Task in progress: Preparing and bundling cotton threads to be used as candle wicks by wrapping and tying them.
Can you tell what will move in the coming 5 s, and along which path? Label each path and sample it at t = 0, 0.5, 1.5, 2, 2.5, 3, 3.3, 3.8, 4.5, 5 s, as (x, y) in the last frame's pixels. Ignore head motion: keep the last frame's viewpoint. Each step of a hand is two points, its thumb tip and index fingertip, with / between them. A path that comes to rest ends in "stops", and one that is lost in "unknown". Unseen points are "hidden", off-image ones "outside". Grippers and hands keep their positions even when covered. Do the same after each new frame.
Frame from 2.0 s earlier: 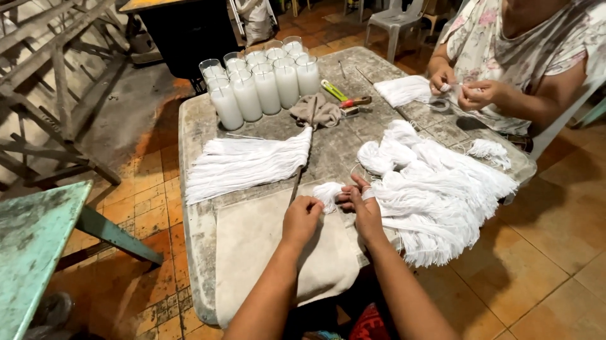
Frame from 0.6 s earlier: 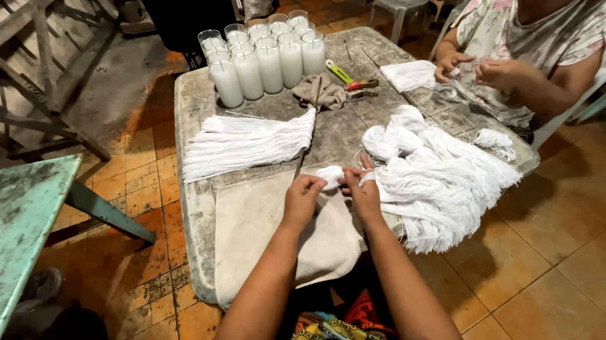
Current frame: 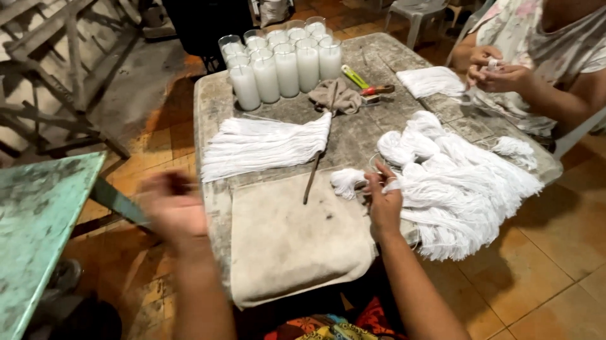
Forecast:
bunch of looped white wicks: (392, 187) (370, 227) (377, 226) (376, 224) (376, 225) (412, 236) (429, 198) (368, 226) (331, 262) (338, 268)
single white cotton thread: hidden (330, 211) (319, 207) (309, 203) (310, 206) (325, 227) (295, 252) (267, 242) (254, 245) (254, 255)
left hand: (151, 182)/(161, 177) (284, 195)/(286, 193) (266, 221)/(265, 218) (248, 207)/(247, 207) (251, 214)/(248, 214) (236, 216)/(232, 216) (233, 221)/(234, 219) (329, 229)/(332, 223) (316, 224)/(315, 223) (321, 229)/(321, 231)
right hand: (373, 176)/(376, 165) (365, 196)/(363, 200) (402, 182)/(402, 176) (408, 184)/(410, 175) (406, 185)/(406, 177) (415, 187)/(429, 180) (388, 192)/(402, 177) (332, 225)/(340, 202) (322, 226)/(325, 228) (328, 224)/(327, 225)

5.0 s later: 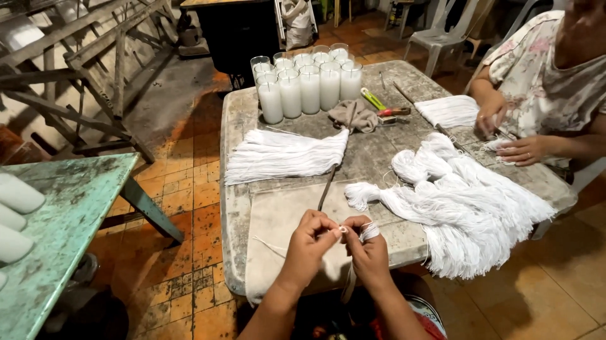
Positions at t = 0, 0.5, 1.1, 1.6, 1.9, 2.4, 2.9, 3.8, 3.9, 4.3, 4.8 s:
bunch of looped white wicks: (353, 269) (355, 259) (387, 259) (479, 258) (396, 193) (391, 196) (397, 191) (383, 218) (399, 216) (359, 227) (416, 249)
single white cotton thread: (275, 249) (278, 253) (388, 223) hidden hidden hidden hidden hidden hidden hidden hidden
single white cotton thread: hidden hidden hidden hidden hidden hidden (320, 176) (331, 215) (333, 234) (324, 232) (328, 226)
left hand: (339, 230)/(338, 232) (339, 230)/(337, 231) (346, 234)/(345, 233) (365, 208)/(365, 206) (360, 202)/(362, 196) (372, 209)/(369, 200) (284, 170)/(288, 170) (313, 199)/(311, 196) (272, 199)/(269, 197) (334, 237)/(332, 202) (264, 224)/(263, 226)
right hand: (345, 227)/(345, 228) (360, 219)/(354, 225) (437, 219)/(428, 213) (415, 188)/(415, 181) (376, 198)/(378, 190) (373, 197)/(374, 194) (380, 189)/(382, 176) (359, 222)/(358, 219) (373, 220)/(372, 216) (346, 235)/(344, 234) (404, 206)/(404, 207)

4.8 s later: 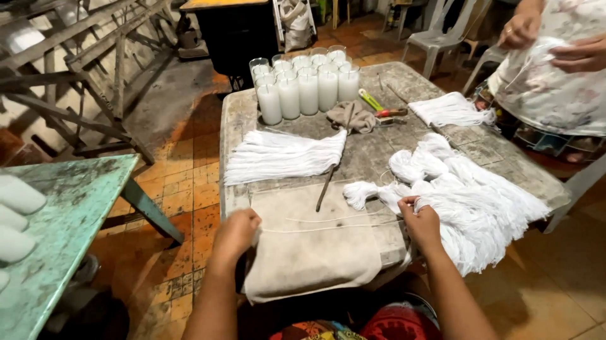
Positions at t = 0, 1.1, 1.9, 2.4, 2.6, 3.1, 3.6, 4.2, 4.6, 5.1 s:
bunch of looped white wicks: (413, 247) (419, 251) (434, 239) (363, 222) (376, 220) (360, 256) (337, 235) (336, 219) (335, 217) (333, 211)
single white cotton thread: (327, 225) (331, 224) (334, 246) (292, 233) (289, 231) (309, 238) (298, 235) (312, 166) stops
left hand: (263, 223)/(263, 225) (262, 225)/(261, 225) (256, 218)/(252, 218) (345, 218)/(350, 205) (342, 220)/(345, 218) (317, 187)/(317, 187) (320, 179)/(320, 176) (310, 164)/(308, 164) (311, 166)/(312, 166) (309, 169)/(309, 168)
right hand: (401, 205)/(401, 206) (420, 197)/(418, 191) (434, 185)/(445, 172) (342, 223)/(345, 193) (346, 218)/(356, 191) (339, 187)/(336, 190) (313, 176)/(309, 179) (315, 165)/(315, 168) (315, 164)/(314, 165) (319, 160)/(319, 167)

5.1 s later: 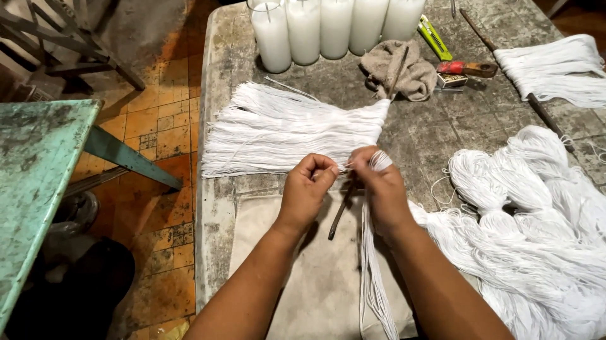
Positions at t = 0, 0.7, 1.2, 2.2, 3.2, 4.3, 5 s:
bunch of looped white wicks: (369, 255) (373, 255) (377, 253) (372, 256) (363, 253) hidden (434, 237)
single white cotton thread: (344, 168) (359, 172) (361, 181) (352, 191) (356, 198) hidden hidden
left hand: (336, 169)/(336, 166) (347, 173)/(348, 169) (353, 188)/(357, 187) (367, 194)/(357, 190) (365, 192)/(370, 195) (377, 226)/(376, 231) (379, 237)/(386, 238)
right hand: (356, 163)/(353, 172) (382, 151)/(377, 175) (364, 195)/(365, 126) (407, 172)/(331, 150) (411, 165)/(335, 151) unknown

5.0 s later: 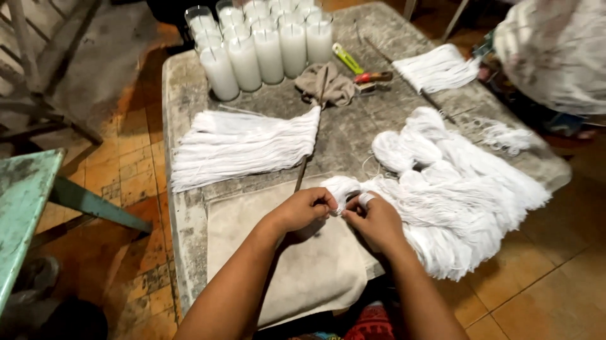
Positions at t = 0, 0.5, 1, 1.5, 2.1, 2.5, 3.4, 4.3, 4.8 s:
bunch of looped white wicks: (366, 199) (371, 207) (385, 199) (389, 225) (377, 274) (383, 257) (380, 264) (359, 268) (335, 282)
single white cotton thread: hidden (343, 214) (299, 190) (165, 256) (310, 246) (309, 246) (309, 233) (261, 263) (252, 261)
left hand: (329, 209)/(334, 209) (345, 221)/(347, 212) (253, 192)/(257, 192) (225, 231)/(238, 216) (212, 237)/(208, 229) (250, 270)/(251, 262) (240, 238)/(234, 237) (327, 267)/(326, 263) (326, 273)/(326, 269)
right hand: (344, 215)/(348, 209) (349, 216)/(349, 213) (364, 199)/(371, 178) (363, 221)/(365, 210) (398, 219)/(399, 211) (407, 212)/(403, 208) (397, 217)/(396, 217) (328, 267)/(331, 271) (324, 265)/(320, 262)

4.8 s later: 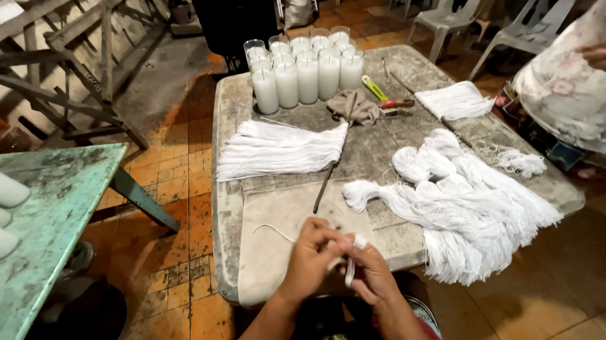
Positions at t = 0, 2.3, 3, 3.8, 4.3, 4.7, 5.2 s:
bunch of looped white wicks: (352, 263) (477, 262) (391, 198) (395, 257) (406, 258) (405, 252) (405, 250)
single white cotton thread: hidden hidden (298, 185) (341, 231) (331, 225) (330, 225) (337, 223)
left hand: (347, 246)/(347, 243) (365, 214)/(359, 212) (224, 174)/(229, 176) (274, 206)/(270, 203) (249, 217)/(251, 212) (270, 243)/(266, 241) (278, 219)/(276, 219)
right hand: (343, 246)/(339, 244) (425, 191)/(430, 174) (381, 194)/(382, 172) (392, 216)/(389, 223) (419, 200)/(417, 200) stops

